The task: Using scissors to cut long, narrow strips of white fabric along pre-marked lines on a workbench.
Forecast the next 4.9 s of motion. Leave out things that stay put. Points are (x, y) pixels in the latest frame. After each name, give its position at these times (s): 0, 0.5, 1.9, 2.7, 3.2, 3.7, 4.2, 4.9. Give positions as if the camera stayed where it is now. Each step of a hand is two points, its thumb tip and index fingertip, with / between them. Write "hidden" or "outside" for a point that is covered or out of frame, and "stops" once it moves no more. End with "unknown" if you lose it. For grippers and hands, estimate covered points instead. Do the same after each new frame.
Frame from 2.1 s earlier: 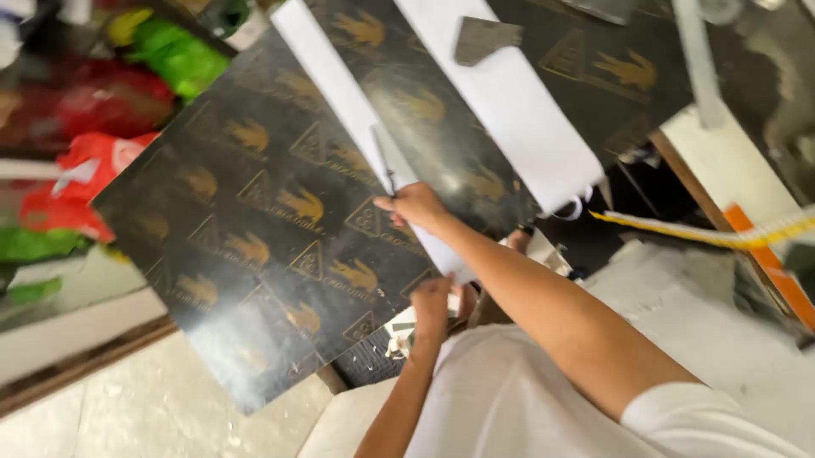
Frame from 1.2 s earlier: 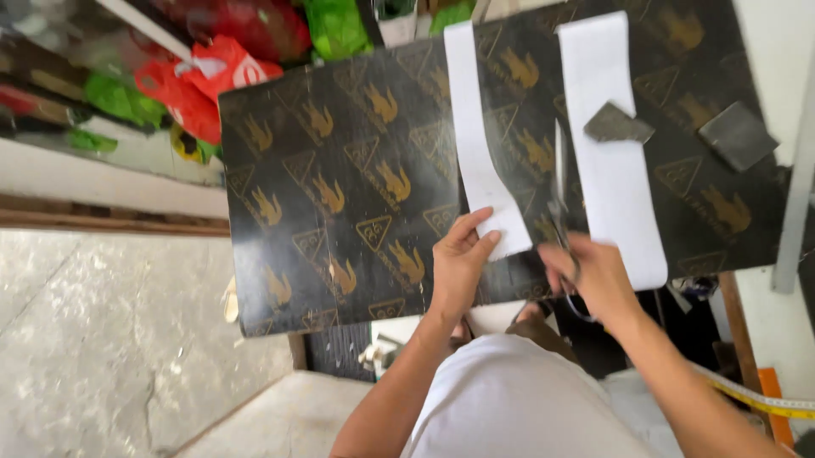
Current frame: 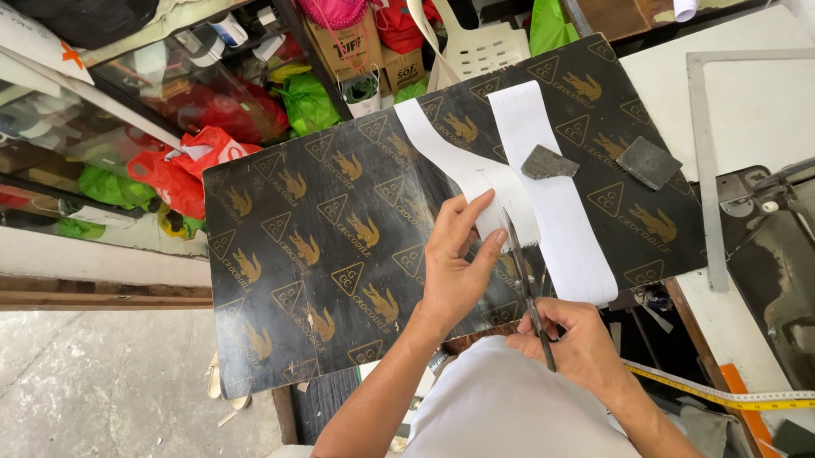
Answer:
large metal scissors: (527, 290) (532, 295) (534, 304) (542, 307) (548, 298) (548, 301) (549, 307) (545, 295)
long narrow white fabric strip: (471, 168) (479, 173) (485, 184) (497, 192) (506, 191) stops
left hand: (500, 233)/(489, 194) (508, 243)/(492, 198) (500, 241)/(493, 207) (516, 259)/(506, 216) (526, 266)/(510, 211) (524, 270)/(511, 216) (523, 264)/(509, 214) (520, 261)/(510, 214)
right hand: (509, 340)/(536, 344) (516, 336)/(564, 355) (514, 343)/(561, 357) (519, 341)/(574, 360) (524, 348)/(555, 360) (525, 346)/(583, 362) (523, 357)/(562, 368) (525, 346)/(571, 363)

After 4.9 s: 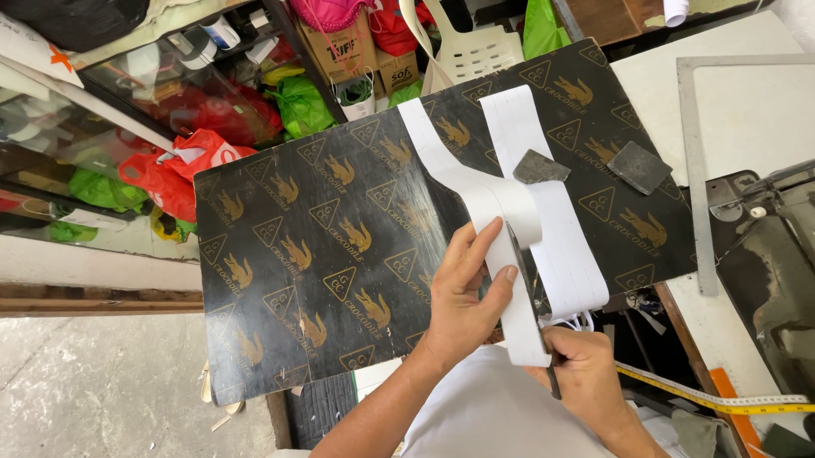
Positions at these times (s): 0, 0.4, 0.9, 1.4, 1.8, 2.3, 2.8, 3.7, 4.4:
long narrow white fabric strip: (494, 204) (499, 198) (501, 201) (505, 207) (506, 209) (505, 216) (511, 210) (514, 211) (516, 218)
left hand: (508, 269)/(498, 223) (512, 266)/(497, 212) (513, 273)/(502, 219) (511, 264)/(499, 214) (516, 276)/(506, 224) (498, 246)/(500, 227) (515, 276)/(499, 221) (518, 268)/(500, 214) (519, 281)/(497, 227)
right hand: (514, 355)/(560, 372) (542, 356)/(556, 366) (532, 352)/(562, 367) (521, 353)/(549, 369) (526, 355)/(520, 353) (528, 360)/(560, 377) (524, 363)/(528, 357) (526, 357)/(542, 364) (531, 362)/(542, 375)

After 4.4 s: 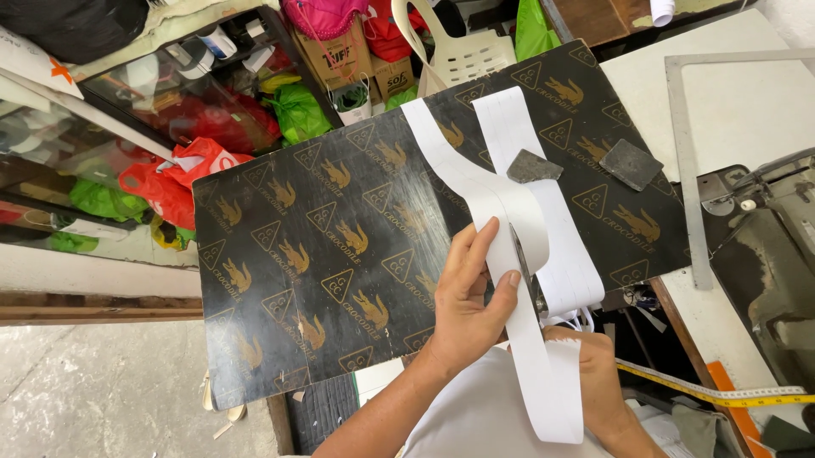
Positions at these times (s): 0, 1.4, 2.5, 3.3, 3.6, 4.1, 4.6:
left hand: (509, 274)/(486, 222) (496, 243)/(489, 210) (498, 247)/(499, 225) (512, 270)/(500, 221) (497, 241)/(494, 217) (516, 264)/(504, 213) (511, 263)/(503, 213)
right hand: (524, 356)/(536, 368) (521, 345)/(564, 366) (522, 357)/(557, 374) (523, 351)/(527, 359) (538, 350)/(561, 370) (522, 346)/(533, 358) (530, 341)/(535, 360)

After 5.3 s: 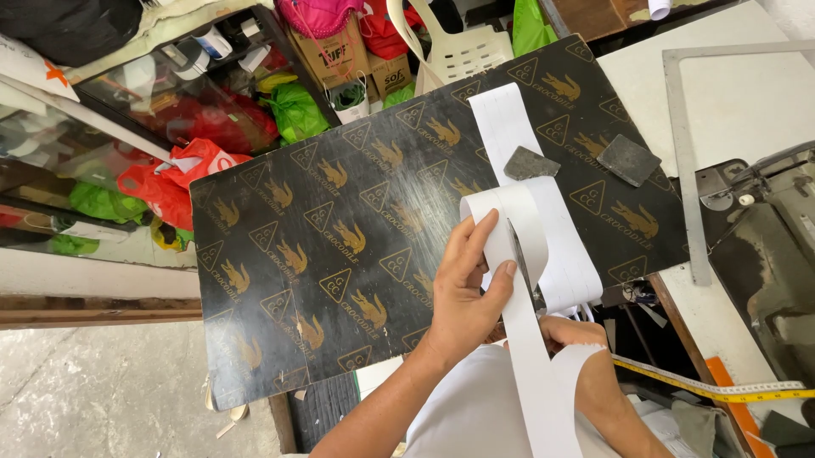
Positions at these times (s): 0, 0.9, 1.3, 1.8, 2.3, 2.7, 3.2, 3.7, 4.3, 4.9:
right hand: (518, 346)/(513, 347) (517, 354)/(524, 362) (520, 349)/(513, 349) (518, 357)/(515, 359) (519, 338)/(514, 352) (515, 359)/(510, 351) (523, 353)/(514, 354) (537, 348)/(532, 362) (512, 348)/(530, 356) (513, 357)/(542, 377)

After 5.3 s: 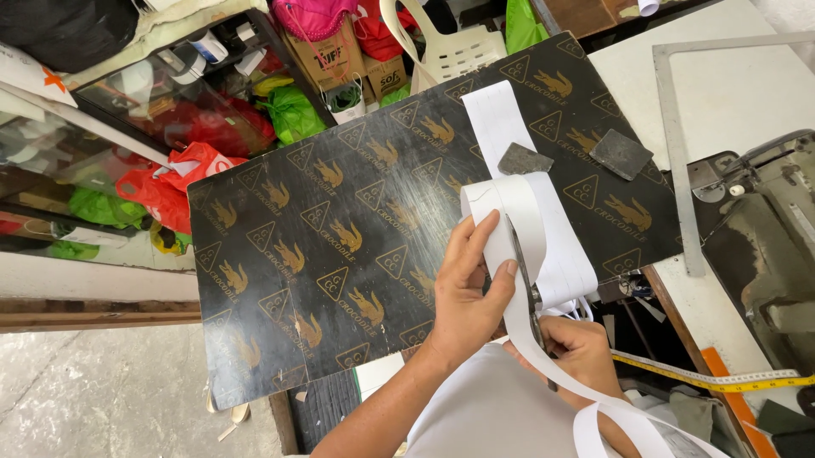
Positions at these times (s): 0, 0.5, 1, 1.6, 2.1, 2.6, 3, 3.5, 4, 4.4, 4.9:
long narrow white fabric strip: (503, 232) (505, 237) (500, 229) (497, 227) (492, 218) (496, 216) (491, 213) (498, 220) stops
left hand: (508, 265)/(496, 216) (512, 269)/(499, 222) (498, 244)/(490, 209) (503, 260)/(486, 208) (495, 240)/(485, 199) (502, 249)/(487, 197) (487, 225)/(484, 203) (502, 251)/(489, 199) stops
right hand: (508, 348)/(541, 364) (514, 350)/(541, 369) (509, 352)/(551, 370) (506, 342)/(548, 359) (504, 339)/(546, 355) (504, 326)/(544, 346) (499, 330)/(550, 349) (506, 336)/(533, 350) (519, 344)/(547, 370) (506, 342)/(536, 358) (504, 329)/(548, 357)

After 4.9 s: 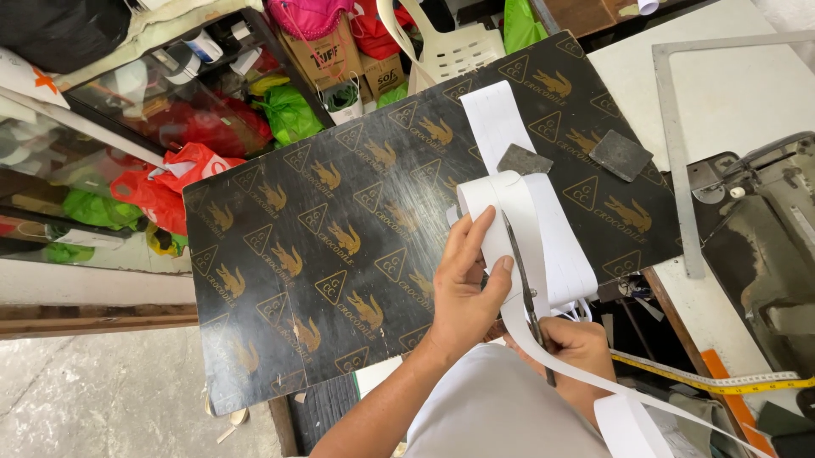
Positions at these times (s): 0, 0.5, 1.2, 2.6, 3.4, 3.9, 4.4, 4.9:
left hand: (504, 261)/(491, 212) (507, 257)/(494, 211) (497, 235)/(489, 204) (509, 256)/(499, 209) (510, 253)/(499, 202) (508, 256)/(499, 206) (512, 257)/(501, 206) (513, 262)/(503, 214)
right hand: (506, 337)/(550, 366) (503, 340)/(543, 358) (503, 341)/(549, 369) (511, 338)/(534, 346) (511, 337)/(559, 353) (515, 336)/(517, 343) (511, 341)/(554, 355) (522, 344)/(542, 378)

